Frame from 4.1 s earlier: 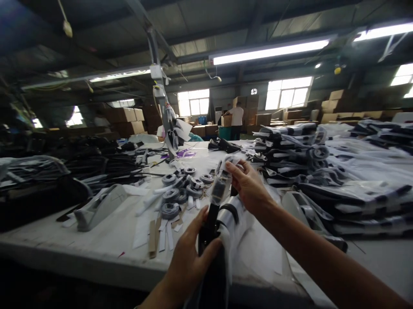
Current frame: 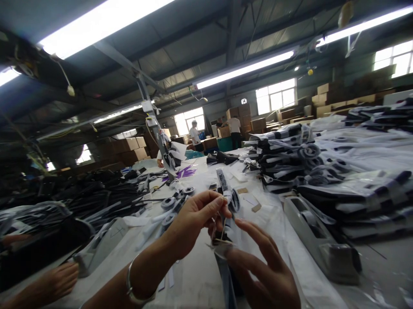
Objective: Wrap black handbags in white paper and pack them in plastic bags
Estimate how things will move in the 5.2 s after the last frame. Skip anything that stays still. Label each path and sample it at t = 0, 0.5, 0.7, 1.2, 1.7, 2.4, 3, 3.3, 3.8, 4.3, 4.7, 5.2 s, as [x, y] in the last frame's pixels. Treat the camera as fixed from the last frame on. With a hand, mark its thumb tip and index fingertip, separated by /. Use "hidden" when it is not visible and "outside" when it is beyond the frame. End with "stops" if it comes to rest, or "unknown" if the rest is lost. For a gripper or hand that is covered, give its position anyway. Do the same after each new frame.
paper hang tag with string: [221, 247] [223, 241] [228, 236] [257, 265] [254, 252] [250, 247] [232, 231] [231, 217] [221, 219] [217, 222] [213, 228] [200, 225]
left hand: [225, 199]/[226, 206] [219, 196]/[220, 204] [214, 196]/[215, 203] [227, 211]/[229, 215] [222, 222]/[225, 225] [228, 222]/[227, 229] [206, 224]/[208, 230] [205, 217]/[207, 226] [210, 221]/[215, 215] [210, 217]/[213, 210] [214, 223]/[219, 217] [201, 229]/[196, 209]
right hand: [238, 255]/[229, 258] [240, 261]/[229, 254] [242, 248]/[243, 236] [243, 234]/[239, 235] [235, 222]/[235, 233] [226, 216]/[228, 231] [236, 231]/[233, 224] [238, 231]/[230, 218] [225, 219]/[221, 217] [221, 221]/[219, 209] [219, 225]/[209, 200] [218, 244]/[218, 214]

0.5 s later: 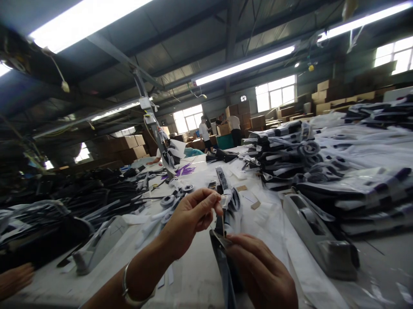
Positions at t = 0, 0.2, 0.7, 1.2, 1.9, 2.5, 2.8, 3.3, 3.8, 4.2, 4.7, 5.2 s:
black handbag wrapped in white paper: [227, 257] [227, 257] [227, 257] [229, 249] [227, 247] [226, 251] [226, 251] [226, 251] [226, 251] [226, 251] [225, 252] [226, 247]
paper hang tag with string: [223, 239] [228, 235] [258, 264] [253, 249] [250, 245] [231, 230] [230, 215] [220, 217] [216, 220] [212, 226] [199, 223] [234, 266]
left hand: [218, 194]/[219, 203] [214, 194]/[215, 201] [227, 210]/[228, 213] [221, 220]/[225, 223] [228, 220]/[227, 227] [205, 223]/[207, 228] [204, 216]/[207, 224] [210, 219]/[214, 213] [209, 216]/[213, 208] [214, 221]/[219, 215] [201, 228]/[196, 207] [235, 294]/[239, 287]
right hand: [240, 259]/[229, 252] [242, 246]/[243, 235] [243, 233]/[239, 234] [234, 220]/[235, 230] [225, 214]/[228, 229] [236, 229]/[233, 222] [238, 230]/[230, 216] [224, 217]/[221, 215] [221, 219]/[218, 207] [219, 223]/[209, 198] [218, 242]/[218, 212] [219, 250]/[215, 224]

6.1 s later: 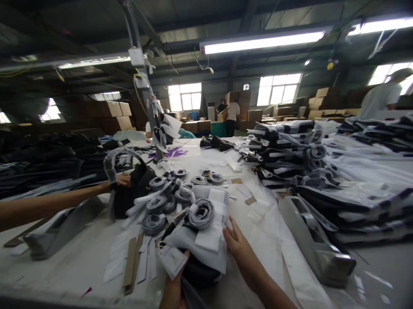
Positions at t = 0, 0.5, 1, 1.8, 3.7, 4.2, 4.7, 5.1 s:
black handbag wrapped in white paper: [201, 240] [205, 223] [286, 184] [340, 175] hidden hidden [332, 178] [332, 178]
paper hang tag with string: [172, 259] [205, 230] [242, 198] hidden hidden hidden hidden hidden
black handbag with gold clasp: [132, 191] [132, 191] hidden hidden [124, 175] [161, 184] [201, 246] [225, 237]
right hand: [225, 225]/[230, 217] [238, 207]/[221, 210] [324, 173]/[304, 172] [379, 176]/[380, 174] unknown

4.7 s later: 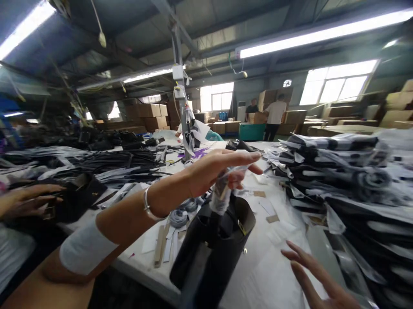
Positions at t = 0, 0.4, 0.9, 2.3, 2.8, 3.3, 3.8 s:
black handbag with gold clasp: [213, 253] [238, 249] [228, 248] hidden hidden [229, 238] [226, 241]
left hand: [261, 156]/[262, 174] [242, 180]/[230, 184] [200, 183]/[196, 166] unknown
right hand: [292, 270]/[288, 247] [267, 264]/[276, 230] [254, 260]/[260, 223] unknown

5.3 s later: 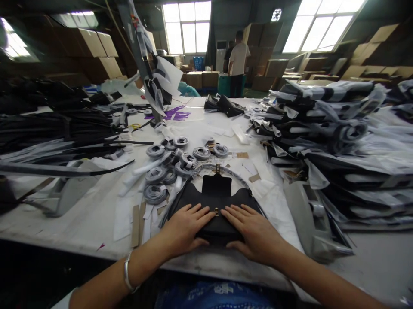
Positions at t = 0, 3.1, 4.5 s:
left hand: [206, 239]/[214, 213] [209, 239]/[220, 235] [212, 226]/[219, 216]
right hand: [231, 241]/[221, 212] [216, 182]/[212, 183] [214, 234]/[204, 223]

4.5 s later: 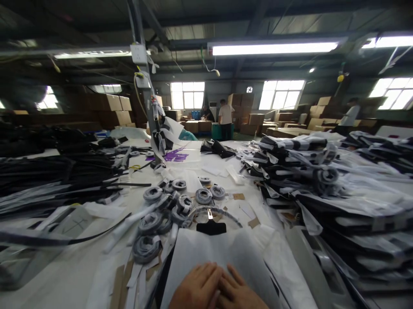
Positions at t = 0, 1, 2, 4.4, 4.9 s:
white wrapping paper sheet: [218, 262] [219, 269] [217, 274] hidden hidden
right hand: outside/[203, 291] [224, 295]/[214, 284] [226, 301]/[215, 281] unknown

